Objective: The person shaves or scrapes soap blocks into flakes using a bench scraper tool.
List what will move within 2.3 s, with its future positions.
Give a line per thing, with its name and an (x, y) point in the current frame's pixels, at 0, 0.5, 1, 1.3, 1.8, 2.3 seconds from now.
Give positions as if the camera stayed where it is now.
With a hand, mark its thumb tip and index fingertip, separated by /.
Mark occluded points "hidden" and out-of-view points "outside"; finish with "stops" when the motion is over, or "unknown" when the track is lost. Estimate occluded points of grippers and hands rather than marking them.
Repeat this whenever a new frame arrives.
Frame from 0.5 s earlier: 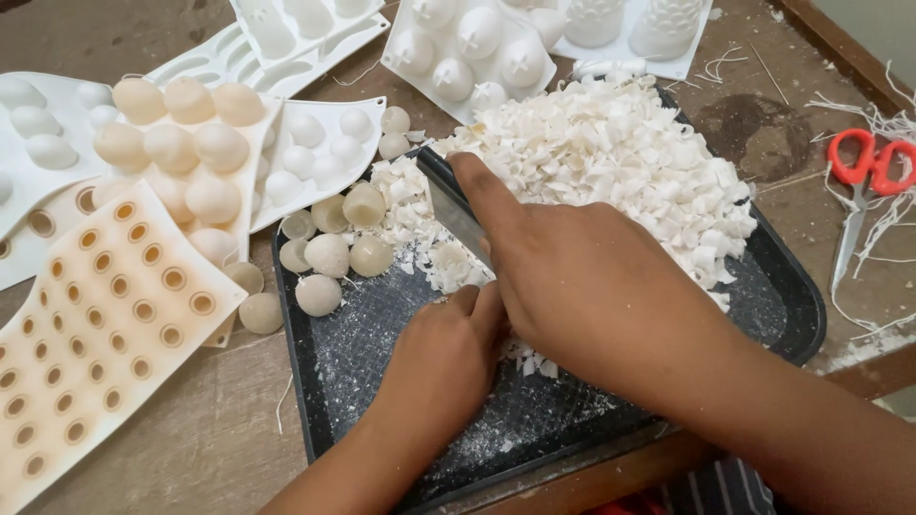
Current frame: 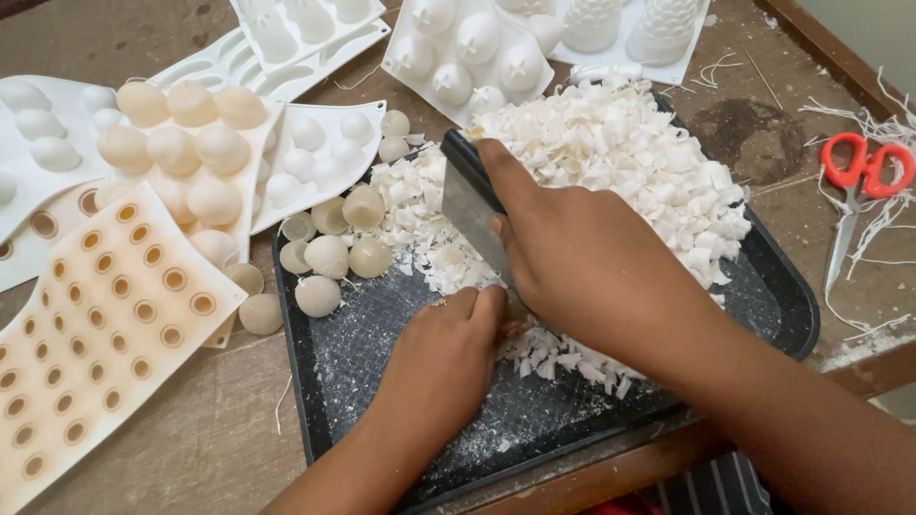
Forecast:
steel bench scraper with black handle: (474, 212) (544, 198) (541, 172) (574, 159) (635, 113) (597, 138)
left hand: (495, 328)/(488, 318) (511, 323)/(486, 319) (498, 321)/(474, 318) (491, 325)/(469, 317) stops
right hand: (500, 231)/(497, 141) (552, 189)/(555, 104) (569, 186)/(567, 80) (600, 161)/(606, 64) (669, 111)/outside (620, 135)/(635, 30)

